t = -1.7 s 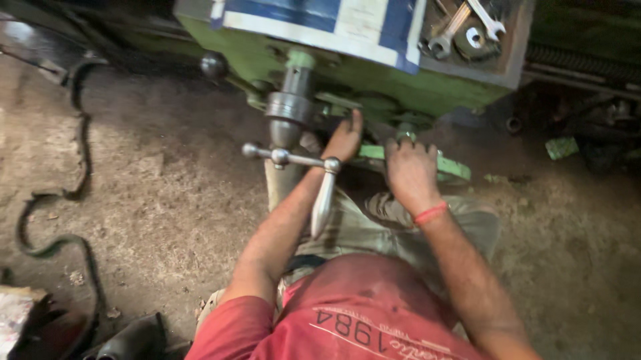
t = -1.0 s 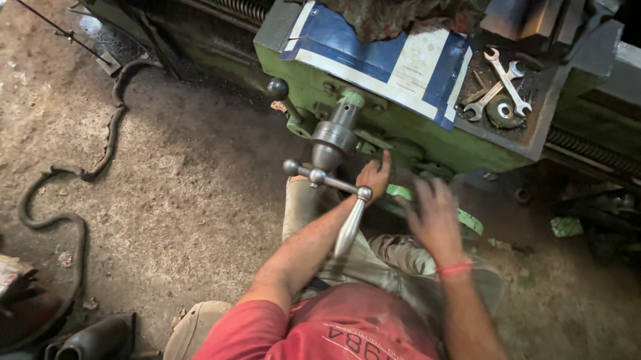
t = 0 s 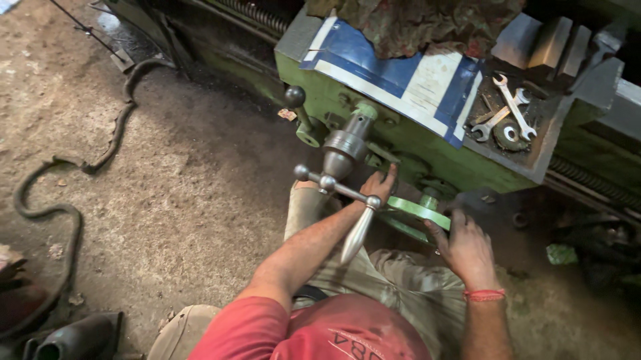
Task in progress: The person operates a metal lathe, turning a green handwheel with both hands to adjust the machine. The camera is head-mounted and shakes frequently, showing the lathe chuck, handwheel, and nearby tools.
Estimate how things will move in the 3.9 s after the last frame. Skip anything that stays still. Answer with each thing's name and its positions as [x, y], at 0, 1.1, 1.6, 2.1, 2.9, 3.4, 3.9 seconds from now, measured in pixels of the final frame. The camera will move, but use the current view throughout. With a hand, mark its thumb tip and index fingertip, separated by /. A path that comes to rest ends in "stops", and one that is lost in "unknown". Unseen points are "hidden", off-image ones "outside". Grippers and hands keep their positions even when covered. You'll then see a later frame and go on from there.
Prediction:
left hand: [395, 166]/[384, 176] [375, 165]/[365, 174] [380, 166]/[378, 165] [383, 163]/[380, 167] [385, 209]/[388, 198] [387, 216]/[386, 198] [385, 210]/[377, 201]
right hand: [428, 223]/[451, 213] [409, 223]/[438, 214] [409, 223]/[438, 213] [409, 224]/[438, 218] [405, 222]/[435, 211] [400, 221]/[432, 208] [396, 218]/[427, 210]

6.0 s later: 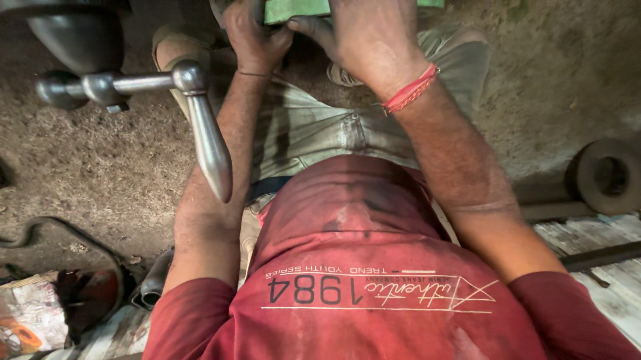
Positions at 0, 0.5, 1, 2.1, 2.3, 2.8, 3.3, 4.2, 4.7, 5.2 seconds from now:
green handwheel: [351, 6] [353, 4] [352, 5] [350, 12] [349, 11] [347, 12] [344, 14] stops
left hand: [290, 19]/[271, 4] [289, 11]/outside [287, 9]/[266, 4] [281, 7]/[264, 11] [280, 10]/[264, 12] [279, 8]/[264, 12] [273, 14]/[262, 16] [272, 5]/[258, 15] stops

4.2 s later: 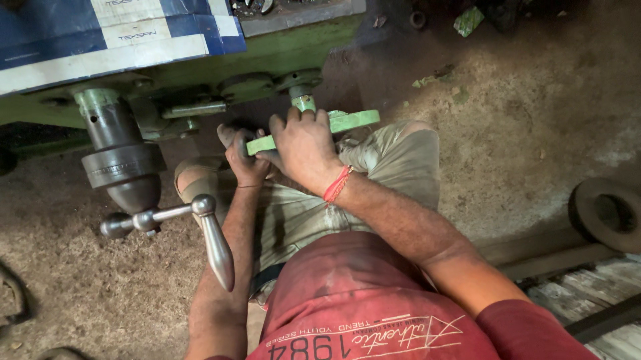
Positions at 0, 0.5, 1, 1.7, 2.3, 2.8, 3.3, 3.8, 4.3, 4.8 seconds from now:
green handwheel: [312, 131] [313, 133] [313, 133] [312, 131] [310, 124] [308, 113] [311, 116] [319, 122] [307, 127] [304, 130]
left hand: [262, 132]/[253, 140] [261, 133]/[251, 142] [260, 131]/[251, 140] [262, 132]/[253, 142] [275, 123]/[265, 128] [280, 127]/[270, 127] [279, 127]/[265, 109] [291, 147]/[264, 120] [278, 148]/[252, 123] [268, 149]/[252, 123]
right hand: [261, 155]/[283, 128] [260, 159]/[280, 131] [259, 158]/[280, 131] [258, 156]/[277, 129] [312, 138]/[321, 106] [319, 124]/[327, 99] [314, 129]/[321, 96] [306, 139]/[316, 114] [296, 135]/[302, 118] [291, 139]/[296, 122]

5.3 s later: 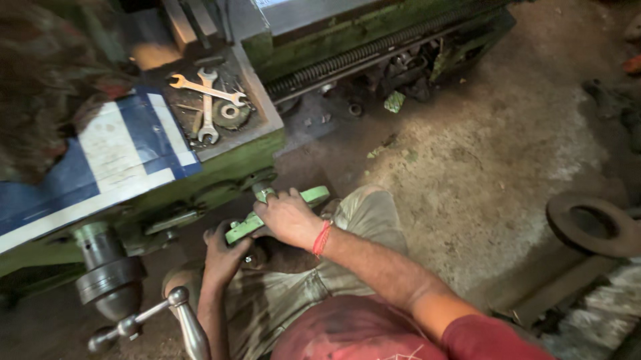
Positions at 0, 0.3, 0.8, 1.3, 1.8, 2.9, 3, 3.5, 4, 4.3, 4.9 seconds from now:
green handwheel: [275, 214] [278, 211] [277, 211] [277, 209] [279, 202] [276, 199] [276, 200] [277, 205] stops
left hand: [249, 242]/[237, 223] [252, 240]/[238, 222] [253, 237]/[239, 220] [253, 235]/[235, 217] [259, 225]/[239, 207] [259, 222]/[250, 208] [259, 223]/[249, 207] [256, 229]/[245, 211] [253, 233]/[237, 214] stops
right hand: [256, 235]/[265, 213] [257, 234]/[264, 209] [257, 235]/[263, 210] [282, 219]/[285, 189] [293, 205]/[297, 179] [292, 201]/[295, 177] [291, 202]/[294, 177] [286, 211]/[292, 184] [282, 216]/[289, 189] [280, 218]/[288, 190] [276, 220]/[286, 193]

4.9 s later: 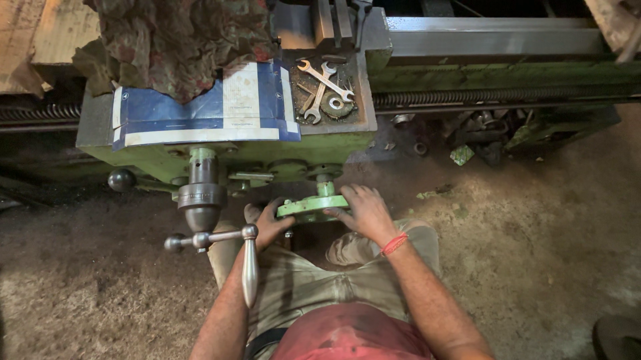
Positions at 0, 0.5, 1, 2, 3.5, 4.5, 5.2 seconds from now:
left hand: [293, 221]/[286, 200] [291, 221]/[287, 201] [291, 222]/[283, 200] [292, 225]/[292, 206] [300, 216]/[300, 203] [301, 217]/[301, 208] [304, 213]/[304, 198]

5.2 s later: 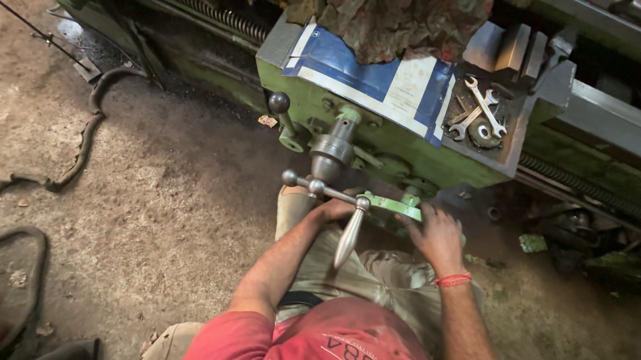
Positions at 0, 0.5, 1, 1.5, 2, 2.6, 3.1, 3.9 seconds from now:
left hand: [370, 211]/[375, 197] [369, 214]/[371, 193] [368, 213]/[372, 194] [366, 213]/[371, 198] [367, 212]/[373, 197] [368, 213]/[370, 201] [366, 207]/[362, 197] [360, 211]/[351, 196]
right hand: [401, 220]/[422, 206] [397, 219]/[420, 206] [395, 219]/[418, 207] [393, 218]/[417, 207] [391, 216]/[415, 206] [388, 215]/[413, 204] [386, 213]/[408, 205] [382, 213]/[407, 198]

